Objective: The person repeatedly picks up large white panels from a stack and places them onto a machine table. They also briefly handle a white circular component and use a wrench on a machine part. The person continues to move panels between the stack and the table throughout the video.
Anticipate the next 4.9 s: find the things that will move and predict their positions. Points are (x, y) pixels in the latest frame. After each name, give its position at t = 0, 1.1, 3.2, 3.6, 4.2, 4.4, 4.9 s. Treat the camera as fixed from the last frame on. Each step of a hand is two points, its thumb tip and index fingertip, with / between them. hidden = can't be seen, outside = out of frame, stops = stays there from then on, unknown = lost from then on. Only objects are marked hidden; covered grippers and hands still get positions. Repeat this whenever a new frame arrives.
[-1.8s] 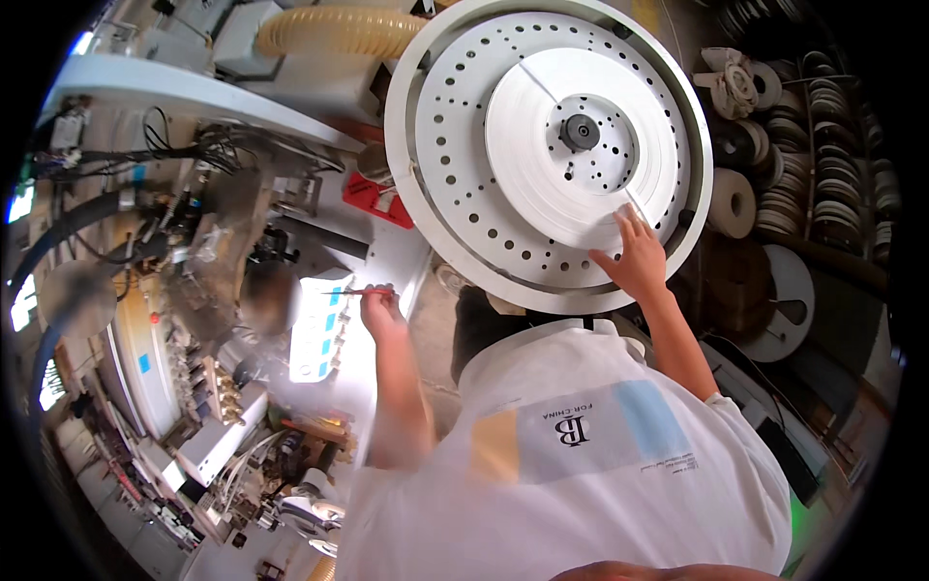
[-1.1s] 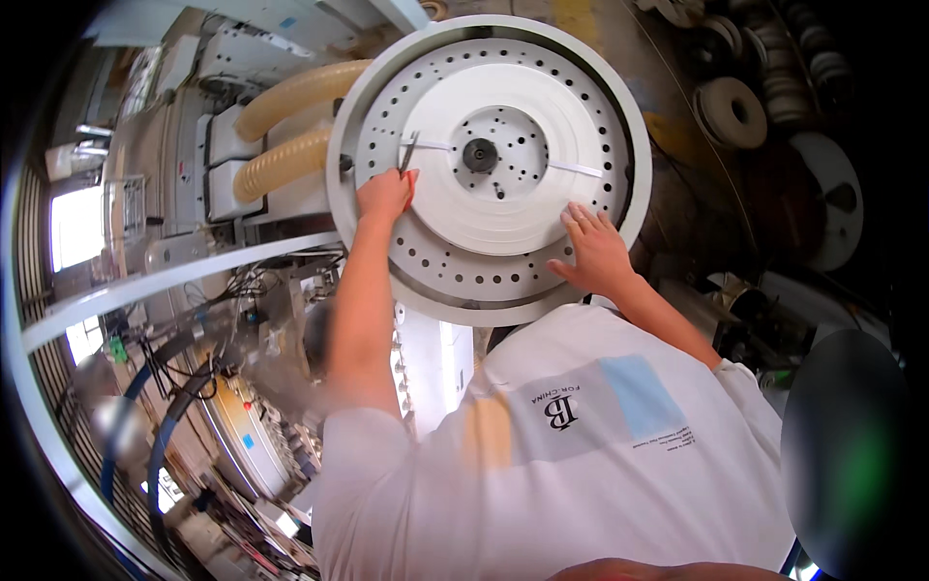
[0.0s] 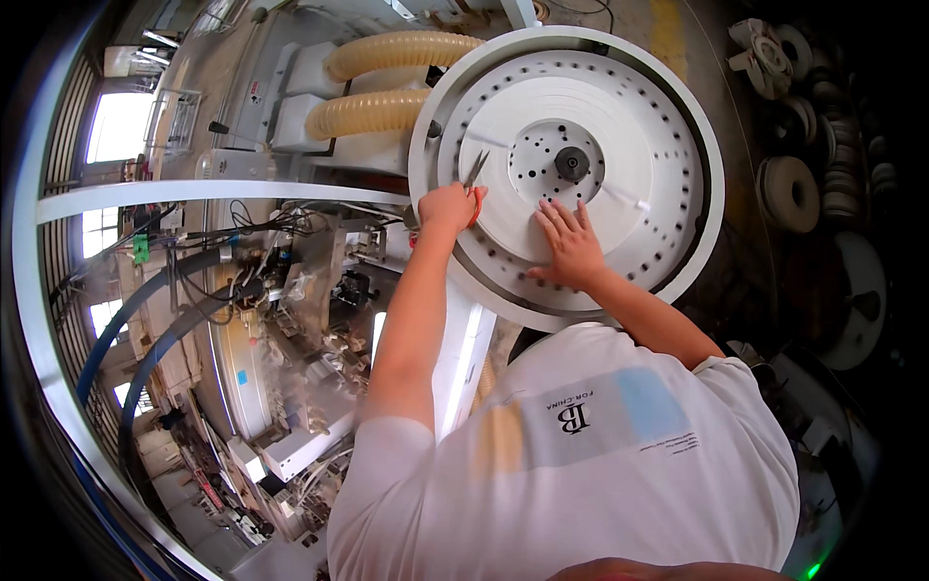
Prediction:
red-handled scissors: (475, 182) (481, 347) (432, 338) stops
round perforated turntable: (569, 171) (557, 176) (557, 176) (557, 176) (557, 176) (557, 176) (541, 183)
short white binding strap: (491, 141) (606, 11) hidden hidden (440, 298) (442, 276) hidden
short white binding strap: (624, 196) (624, 196) (547, 125) (555, 75) (445, 273) (441, 301) hidden
left hand: (483, 189)/(460, 201) (494, 346)/(504, 365) (464, 385)/(468, 386) (433, 359)/(436, 356) (408, 313)/(424, 319) (412, 323)/(424, 325) (253, 427)/(254, 423)
right hand: (537, 268)/(543, 213) (566, 51)/(553, 73) (537, 128)/(553, 147) (523, 31)/(534, 43) (424, 311)/(432, 304) (432, 344)/(453, 338) (465, 206)/(460, 174)

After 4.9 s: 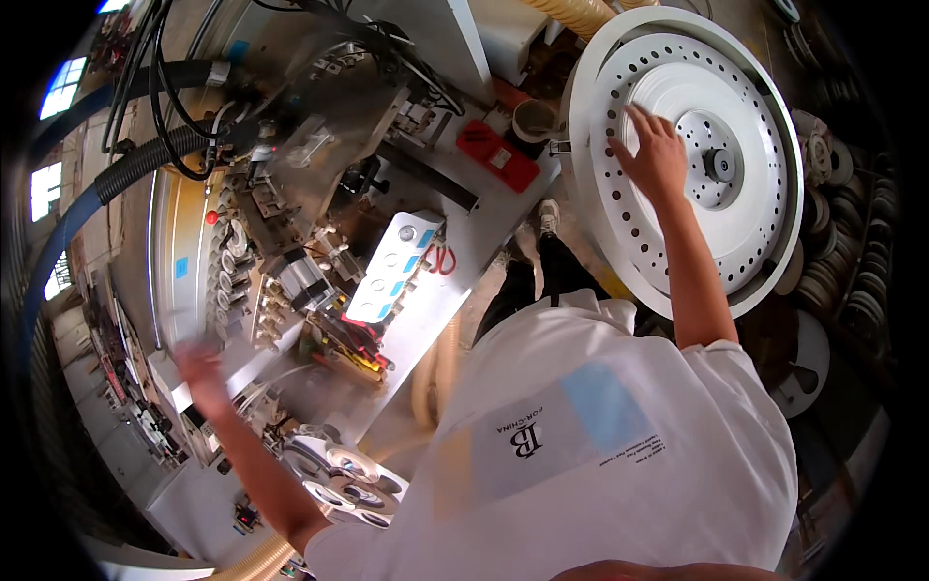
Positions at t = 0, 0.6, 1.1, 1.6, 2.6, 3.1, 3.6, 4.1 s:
white edge banding roll: (698, 157) (697, 159) (695, 160) (700, 152) (694, 132) stops
round perforated turntable: (692, 166) (692, 170) (697, 167) (690, 153) (491, 130) stops
left hand: (195, 351)/(196, 343) (369, 219)/(362, 206) (540, 158)/(536, 144) (479, 158)/(472, 157) (307, 262)/(283, 250) (306, 268)/(289, 255) stops
right hand: (618, 141)/(630, 108) (624, 195)/(617, 183) (601, 151)/(598, 144) (564, 141)/(560, 129) (370, 114)/(362, 109) (377, 114)/(370, 106) (373, 115)/(368, 107) (382, 106)/(378, 94)

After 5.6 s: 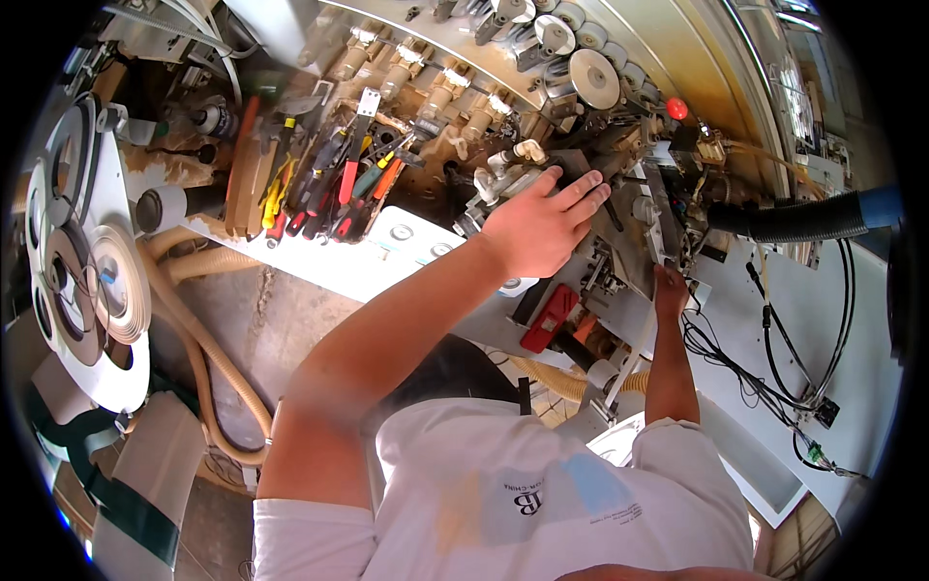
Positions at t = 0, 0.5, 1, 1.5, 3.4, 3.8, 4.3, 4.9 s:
right hand: (657, 266)/(663, 268) (673, 280)/(678, 276) (816, 419)/(828, 421) (815, 405)/(828, 411) (800, 415)/(807, 420) (658, 413)/(675, 403) (574, 402)/(585, 390) (467, 358)/(468, 336)

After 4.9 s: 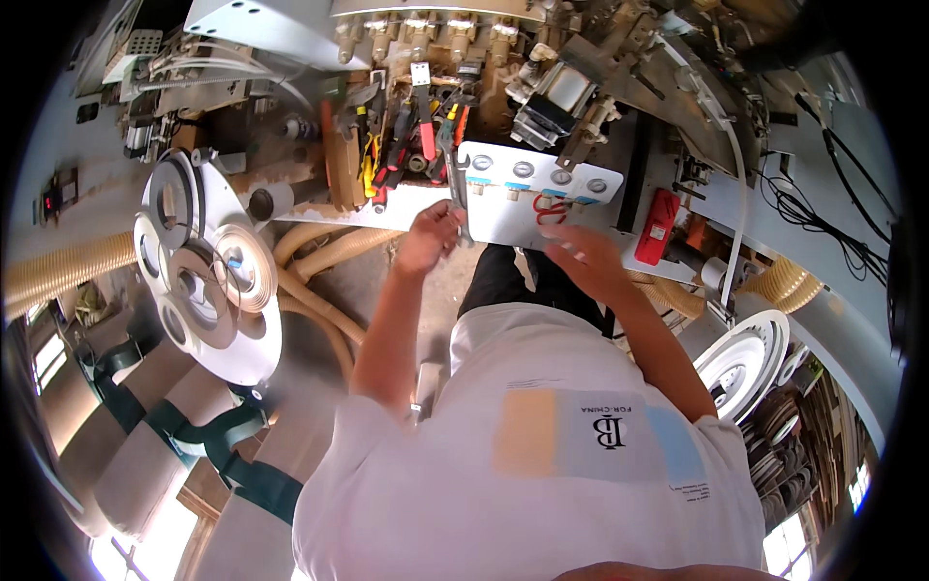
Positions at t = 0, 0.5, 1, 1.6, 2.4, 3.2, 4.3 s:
silver combination wrench: (453, 182) (623, 155) (690, 37) outside (706, 5) (703, 14) outside
silver open-end wrench: (463, 200) (551, 161) (567, 158) (612, 70) outside outside outside
left hand: (463, 212)/(461, 221) (551, 214)/(557, 205) (560, 187)/(571, 197) (603, 104)/(615, 108) (681, 4)/(690, 24) (729, 3)/(701, 26) unknown
right hand: (553, 250)/(552, 231) (633, 172)/(617, 187) (694, 22)/(683, 36) outside outside outside outside

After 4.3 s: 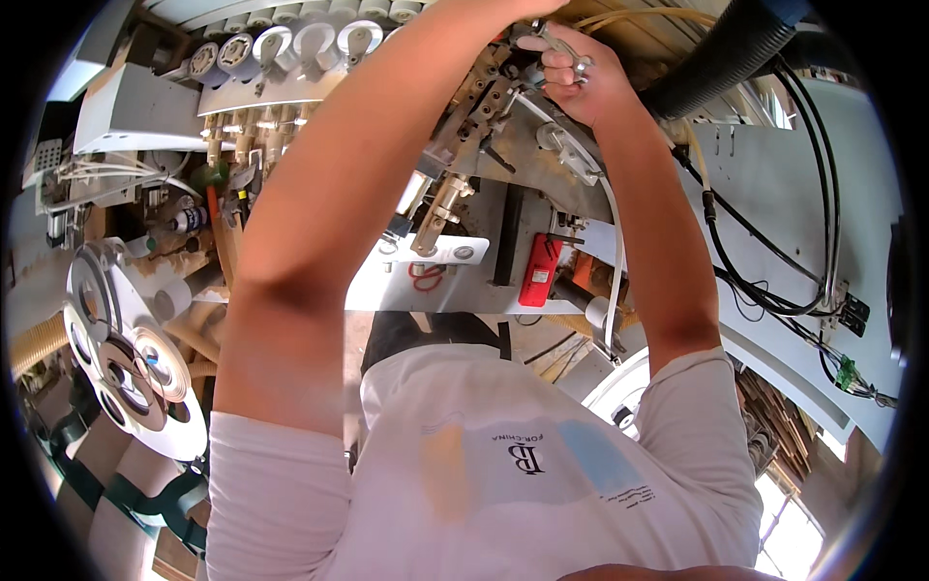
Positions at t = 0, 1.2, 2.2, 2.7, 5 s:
silver combination wrench: (565, 51) (567, 91) (551, 73) (547, 72) hidden
silver open-end wrench: (536, 25) (557, 28) hidden hidden hidden
left hand: outside (562, 39)/(554, 24) (512, 65)/(490, 71) (536, 65)/(510, 69) (317, 291)/(298, 288)
right hand: (555, 29)/(524, 42) (559, 47)/(543, 59) (550, 43)/(537, 58) (548, 43)/(540, 61) (476, 427)/(475, 425)

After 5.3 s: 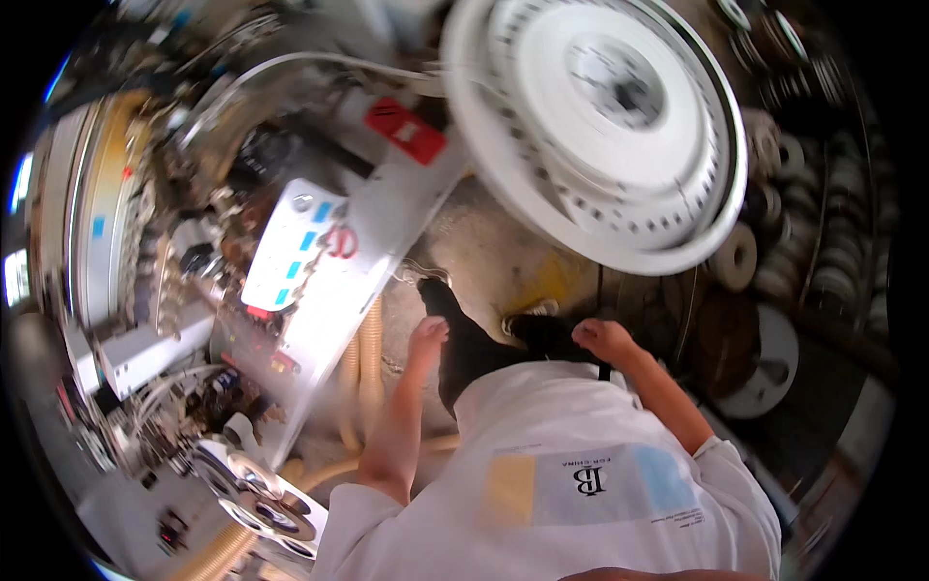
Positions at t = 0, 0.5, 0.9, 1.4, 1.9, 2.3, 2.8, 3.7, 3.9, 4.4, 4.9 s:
left hand: (444, 324)/(444, 319) (721, 317)/(714, 312) (806, 230)/(802, 224) (680, 126)/(674, 128) (675, 74)/(671, 79) outside/(724, 1) outside outside unknown
right hand: (578, 334)/(580, 334) (697, 306)/(692, 305) (757, 307)/(755, 310) (767, 228)/(767, 232) (790, 115)/(787, 117) (771, 79)/(771, 85) outside/(757, 2) outside outside unknown

